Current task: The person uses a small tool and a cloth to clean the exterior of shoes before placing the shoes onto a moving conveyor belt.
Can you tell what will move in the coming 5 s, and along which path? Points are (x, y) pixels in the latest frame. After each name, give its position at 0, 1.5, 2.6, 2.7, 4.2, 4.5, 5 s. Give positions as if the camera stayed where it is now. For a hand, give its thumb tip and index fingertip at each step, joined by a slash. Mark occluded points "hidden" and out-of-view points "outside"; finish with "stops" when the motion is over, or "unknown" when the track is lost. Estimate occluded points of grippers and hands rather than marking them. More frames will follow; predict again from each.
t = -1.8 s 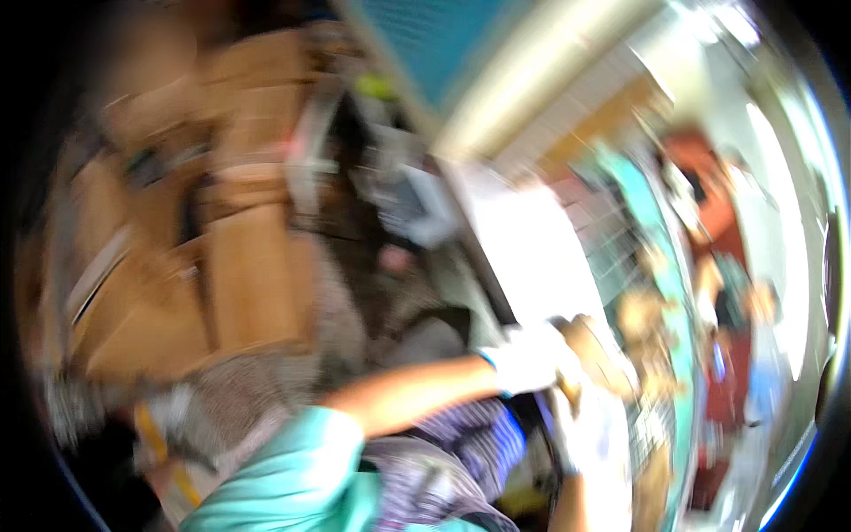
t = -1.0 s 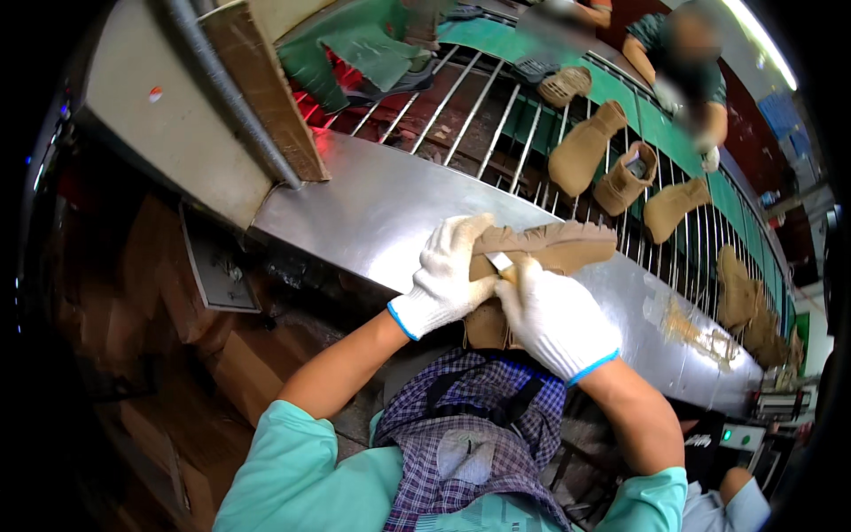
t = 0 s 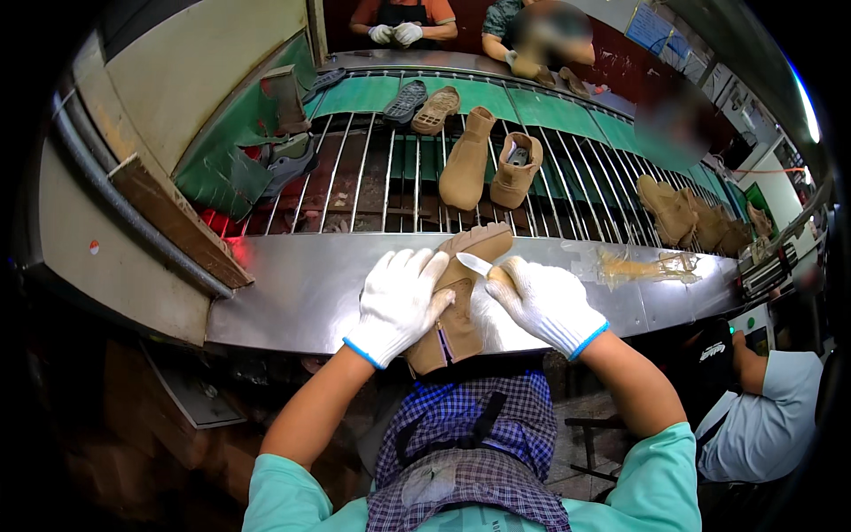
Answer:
wooden-handled knife: (492, 273) (491, 295) (518, 277) (515, 277) (538, 277) (498, 284) (490, 283)
left hand: (449, 297)/(443, 254) (417, 291)/(410, 242) (438, 291)/(435, 240) (448, 291)/(442, 237) (472, 289)/(483, 233) (465, 285)/(485, 253) (474, 289)/(480, 247)
right hand: (496, 286)/(511, 275) (491, 315)/(498, 294) (528, 284)/(546, 283) (522, 286)/(541, 283) (539, 281)/(534, 287) (505, 290)/(505, 305) (498, 281)/(489, 303)

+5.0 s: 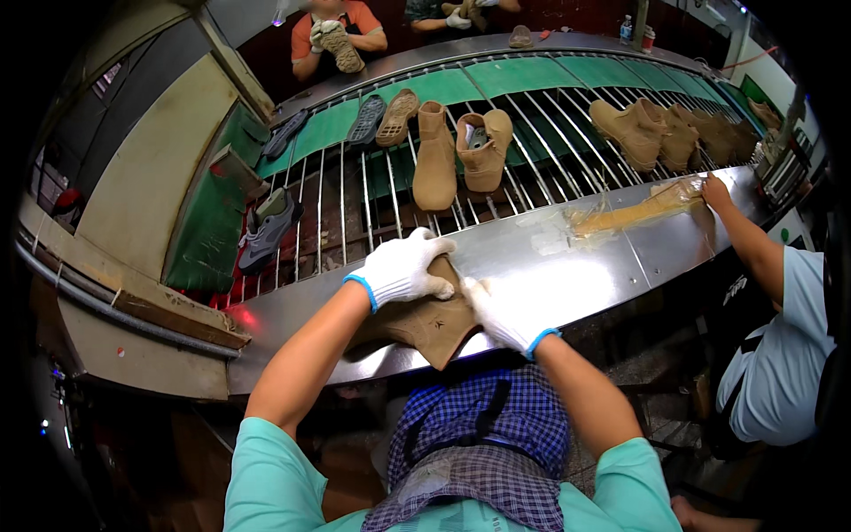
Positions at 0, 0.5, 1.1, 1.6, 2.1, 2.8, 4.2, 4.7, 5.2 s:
tan suede zip boot: (428, 319) (452, 313) (454, 304) (453, 283) (449, 265) (413, 276) (611, 174) stops
wooden-handled knife: (467, 283) (525, 293) (448, 294) (471, 278) (405, 310) (480, 252) (534, 286) (527, 264) (733, 211)
brown rubber sole: (398, 117) (398, 117) (398, 117) (398, 117) (398, 117) (398, 117) (417, 113) (401, 156) (419, 293)
dark grey rubber sole: (366, 121) (366, 121) (366, 121) (366, 121) (366, 121) (366, 121) (385, 114) (353, 168) (343, 289)
left hand: (447, 295)/(448, 250) (440, 278)/(447, 254) (365, 297)/(369, 283) (369, 331)/(345, 282) (381, 339)/(347, 293) (378, 344)/(337, 300) (406, 152)/(402, 132) (381, 193)/(372, 176) (368, 367)/(363, 341)
right hand: (469, 280)/(475, 302) (512, 299)/(518, 303) (450, 310)/(472, 295) (464, 296)/(489, 281) (402, 323)/(421, 322) (477, 273)/(497, 269) (529, 293)/(532, 289) (523, 280)/(537, 263) (696, 203)/(681, 209)

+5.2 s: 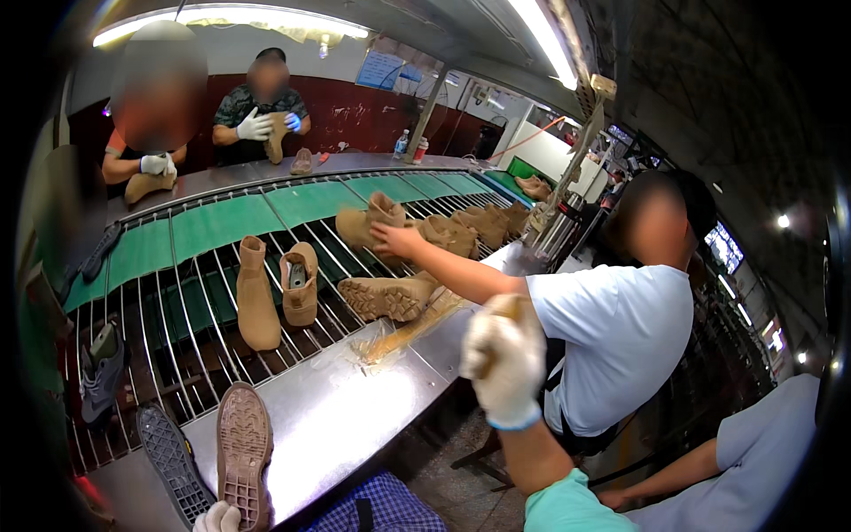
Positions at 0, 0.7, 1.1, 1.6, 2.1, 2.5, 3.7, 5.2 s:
wooden-handled knife: (503, 319) (337, 415) (331, 419) (330, 414) (330, 420) (324, 421) hidden (366, 391)
brown rubber sole: (245, 452) (224, 435) (221, 431) (218, 439) (217, 449) (216, 487) (256, 427) (207, 460)
dark grey rubber sole: (174, 463) (148, 508) stops
left hand: outside/(224, 513) (251, 531)/(229, 515) (247, 528)/(224, 512) (249, 530)/(223, 511) outside/(227, 517) outside (275, 476)/(262, 472) (284, 518)/(246, 501)
right hand: (472, 325)/(460, 332) (327, 426)/(337, 411) (322, 428)/(330, 414) (321, 425)/(328, 410) (322, 428)/(330, 413) (312, 430)/(317, 415) (401, 373)/(394, 355) (273, 284)/(271, 272)

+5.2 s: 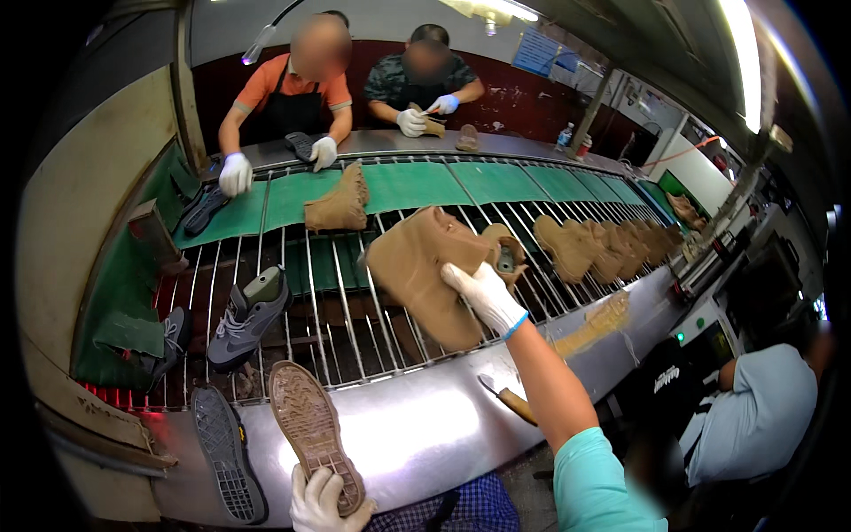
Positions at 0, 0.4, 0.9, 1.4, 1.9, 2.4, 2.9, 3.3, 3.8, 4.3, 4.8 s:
brown rubber sole: (314, 432) (300, 429) (300, 466) (297, 453) (346, 509) (471, 515) (474, 519) (473, 511) (470, 510) (470, 516) (437, 492)
tan suede boot upper: (428, 273) (360, 394) (424, 414) (452, 486) (467, 479) (491, 525) (473, 531) (462, 531) (459, 531) outside (447, 506)
left hand: (368, 502)/(337, 479) (348, 496)/(326, 484) (333, 523)/(300, 500) (289, 399)/(257, 371) (303, 451)/(314, 436) outside/(483, 478) outside/(489, 494) outside/(479, 489) outside/(477, 488) outside/(481, 498) outside/(475, 483)
right hand: (445, 269)/(443, 253) (381, 447)/(371, 387) (436, 452)/(445, 469) (480, 522)/(477, 521) (490, 477)/(453, 486) (529, 509)/(475, 515) (510, 518)/(470, 512) (490, 517)/(464, 516) (491, 515)/(462, 516) (503, 523)/(466, 514) (475, 510)/(460, 503)

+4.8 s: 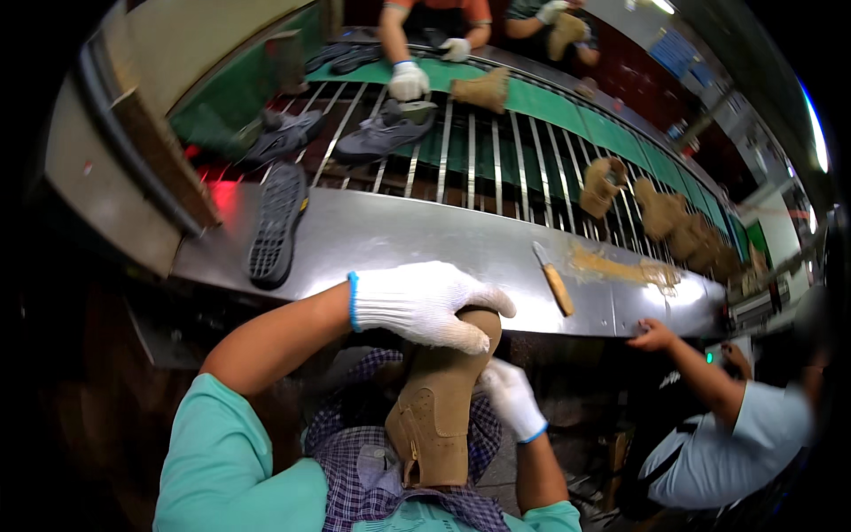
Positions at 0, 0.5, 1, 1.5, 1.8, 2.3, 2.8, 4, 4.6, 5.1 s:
brown rubber sole: (459, 319) (465, 336) (479, 345) (463, 354) (437, 314) (423, 308) (437, 337) (432, 309) (446, 206) (514, 223)
tan suede boot upper: (441, 399) (446, 418) (451, 422) (438, 421) (430, 385) (385, 372) (394, 365) (393, 381) (365, 240) (429, 230)
left hand: (480, 347)/(500, 308) (433, 370)/(438, 328) (472, 360)/(497, 326) (434, 376)/(475, 323) (421, 388)/(423, 278) (398, 328)/(411, 283) (410, 326)/(419, 281) (401, 257)/(414, 256) (343, 238)/(358, 194) (421, 274)/(404, 198)
right hand: (478, 372)/(466, 363) (486, 376)/(496, 301) (494, 374)/(513, 319) (480, 378)/(495, 318) (502, 315)/(465, 300) (436, 332)/(438, 297) (443, 321)/(442, 298) (400, 338)/(432, 270) (590, 257)/(538, 154) (583, 238)/(557, 186)

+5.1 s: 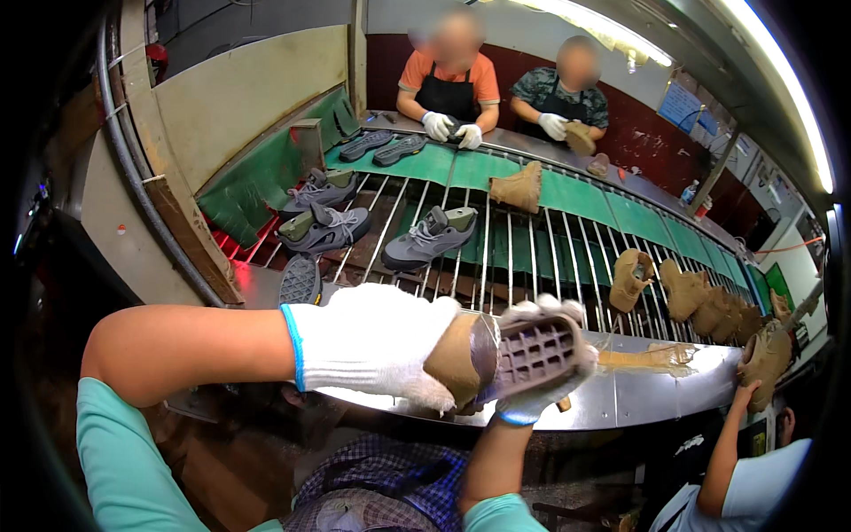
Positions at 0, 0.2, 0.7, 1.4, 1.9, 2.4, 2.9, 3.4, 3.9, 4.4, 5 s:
wooden-handled knife: (564, 403) (564, 403) hidden hidden (548, 374) (592, 368) (524, 380) (502, 359) (443, 385) (521, 362) (509, 358)
brown rubber sole: (535, 354) (540, 364) (572, 368) (492, 330) (451, 310) (444, 350) (486, 343) (489, 341) (488, 342) (509, 333) (512, 331)
tan suede boot upper: (457, 359) (477, 369) (543, 372) (547, 420) (417, 318) (430, 385) (469, 381) (467, 383) (461, 375) (479, 374) (473, 379)
left hand: (448, 400)/(436, 325) (461, 407)/(456, 329) (510, 409)/(506, 334) (524, 462)/(546, 381) (422, 280)/(416, 254) (405, 385)/(382, 355) (458, 392)/(436, 325) (457, 388)/(448, 327) (453, 374)/(447, 328) (467, 375)/(477, 320) (466, 369)/(478, 333)
right hand: (596, 362)/(577, 312) (594, 376)/(579, 327) (584, 399)/(569, 348) (582, 406)/(578, 397) (535, 389)/(549, 367) (580, 364)/(574, 373) (522, 392)/(535, 377) (500, 358)/(510, 371) (445, 394)/(467, 385) (511, 374)/(534, 371) (505, 370)/(524, 368)

